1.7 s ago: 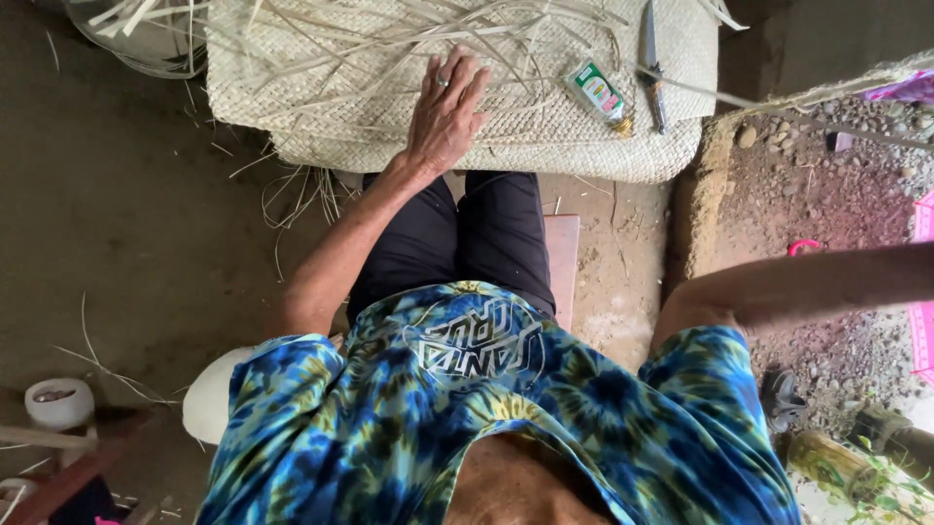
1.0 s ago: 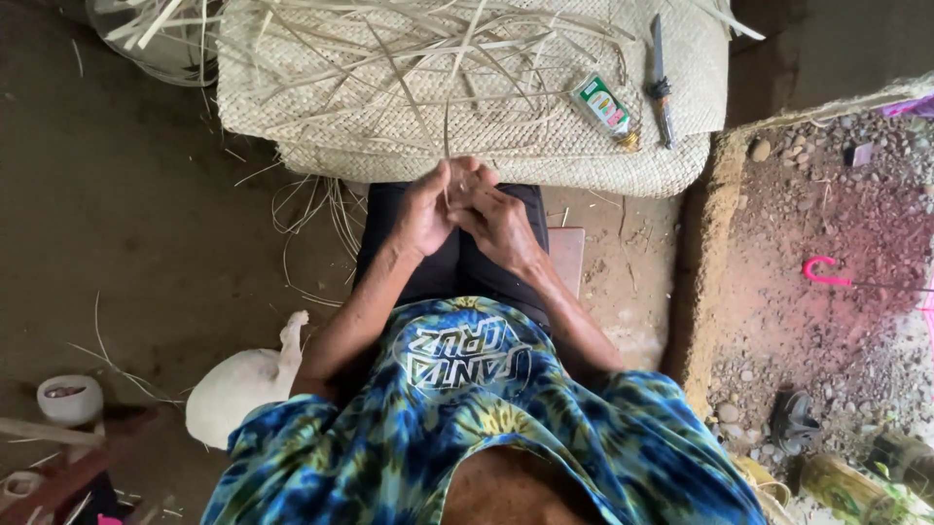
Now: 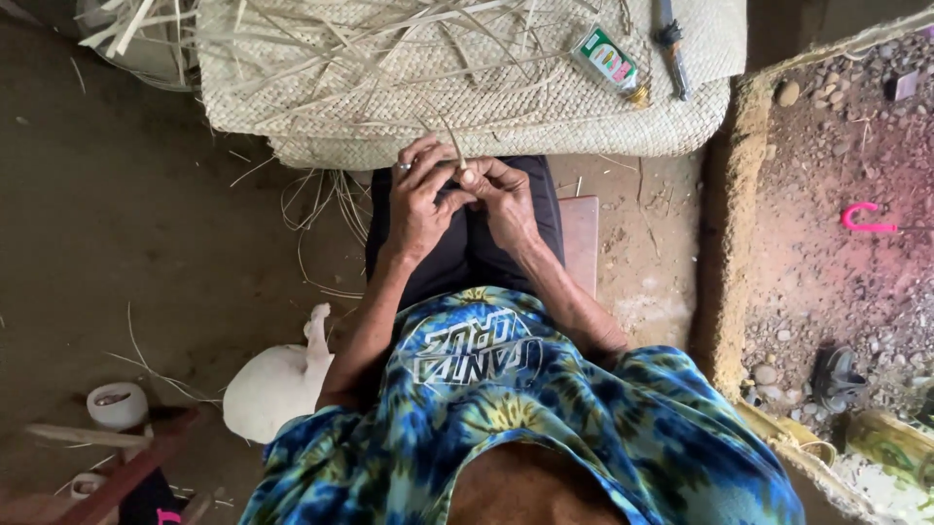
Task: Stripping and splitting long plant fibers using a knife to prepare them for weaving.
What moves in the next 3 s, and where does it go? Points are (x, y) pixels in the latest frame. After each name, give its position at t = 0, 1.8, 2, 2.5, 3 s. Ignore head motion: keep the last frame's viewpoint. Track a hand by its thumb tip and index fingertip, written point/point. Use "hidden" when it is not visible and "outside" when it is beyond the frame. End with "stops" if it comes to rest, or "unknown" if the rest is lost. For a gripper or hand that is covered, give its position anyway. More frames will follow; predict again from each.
bunch of pale plant fiber strips: (458, 153) (419, 33) (453, 82) (423, 118) (210, 171)
left hand: (480, 191)/(464, 164) (435, 60)/(433, 53) (464, 105)/(466, 98) (432, 141)/(435, 138) (218, 176)/(209, 175)
right hand: (463, 174)/(464, 181) outside (613, 39)/(623, 50) (573, 6)/(569, 14) outside

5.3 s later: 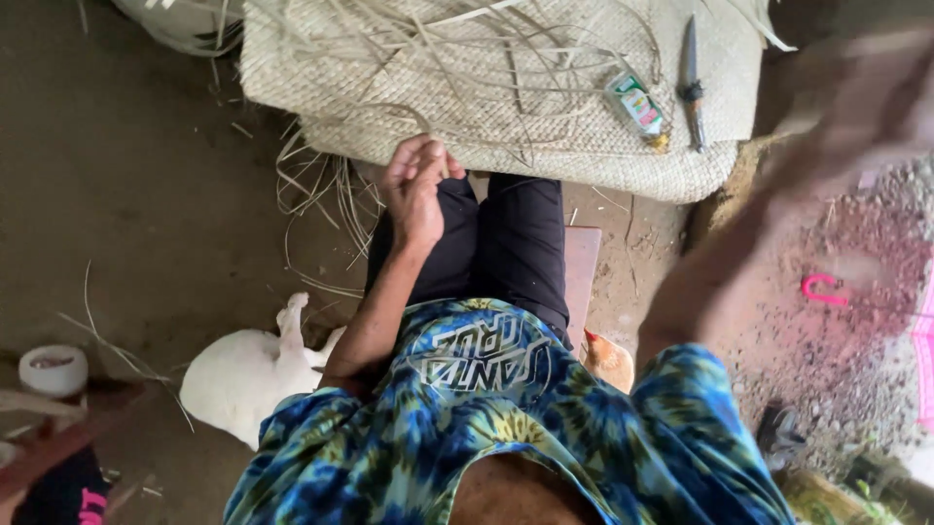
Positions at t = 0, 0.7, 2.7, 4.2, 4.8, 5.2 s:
bunch of pale plant fiber strips: (435, 143) (454, 138) (486, 136) (475, 124) (482, 122) (473, 113)
left hand: (440, 146)/(439, 138) (457, 150)/(454, 143) (475, 159)/(480, 158) (464, 149)/(462, 141) (472, 146)/(469, 138) (458, 141)/(456, 131)
right hand: (867, 44)/outside (461, 148)/(465, 138) (683, 54)/(682, 65) unknown

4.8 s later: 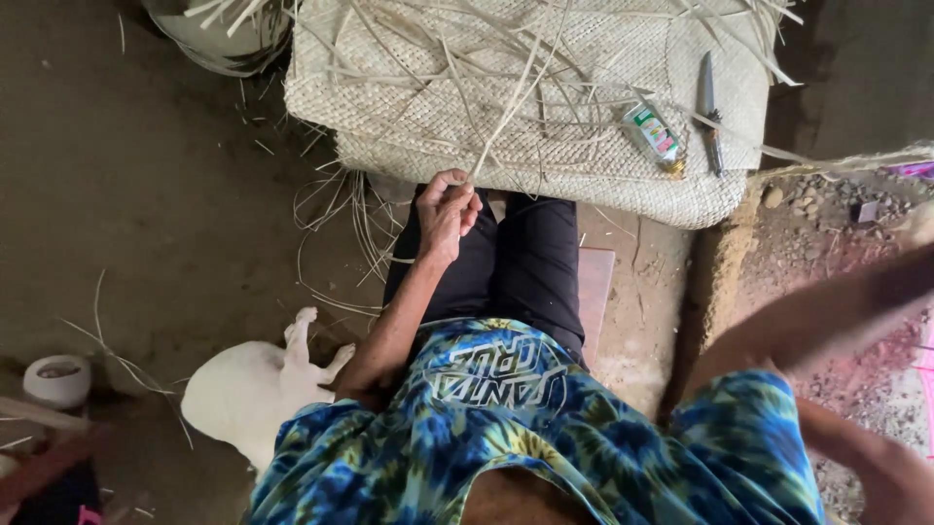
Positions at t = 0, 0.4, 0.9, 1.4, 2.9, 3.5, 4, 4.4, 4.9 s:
bunch of pale plant fiber strips: (479, 163) (469, 156) (506, 186) (499, 189) (508, 198) (512, 206) (508, 209) (501, 208) (519, 213)
left hand: (469, 186)/(466, 178) (456, 181)/(453, 173) (494, 196)/(496, 196) (494, 196)/(497, 196) (499, 204)/(497, 212) (507, 213)/(505, 219) (502, 215)/(502, 213) (498, 206)/(497, 215) (518, 218)/(513, 224)
right hand: outside (562, 120)/(559, 128) (517, 173)/(516, 175) (504, 193)/(501, 187) (547, 171)/(542, 179) (661, 155)/(667, 148) (358, 275)/(352, 259) (541, 210)/(537, 204) (529, 202)/(528, 217)

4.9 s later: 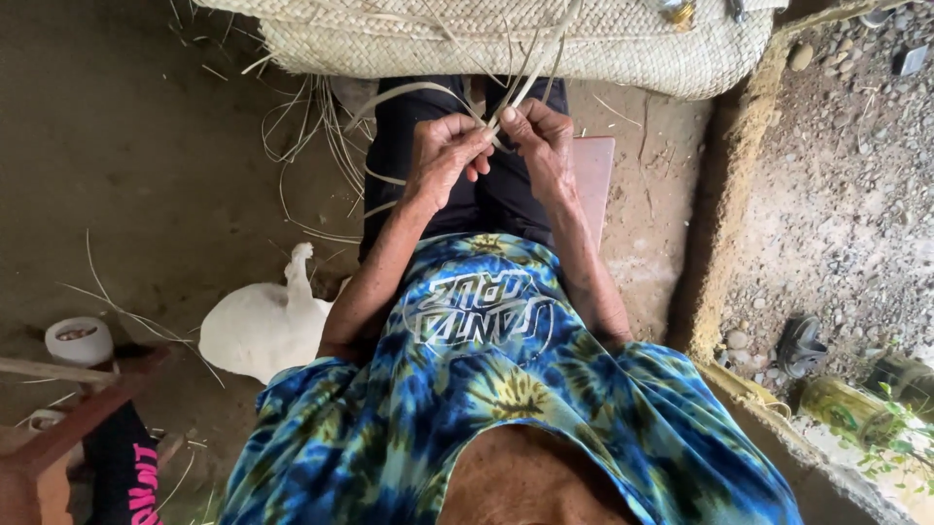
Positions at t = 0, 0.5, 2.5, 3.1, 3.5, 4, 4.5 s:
bunch of pale plant fiber strips: (493, 127) (481, 134) (482, 174) (483, 173) (482, 171) (481, 162) (480, 118)
left hand: (492, 133)/(488, 141) (485, 143)/(481, 150) (482, 179)/(483, 184) (481, 181)/(484, 182) (478, 177)/(482, 180) (480, 163)/(482, 166) (489, 117)/(487, 127)
right hand: (502, 112)/(504, 131) (358, 261)/(359, 268) unknown

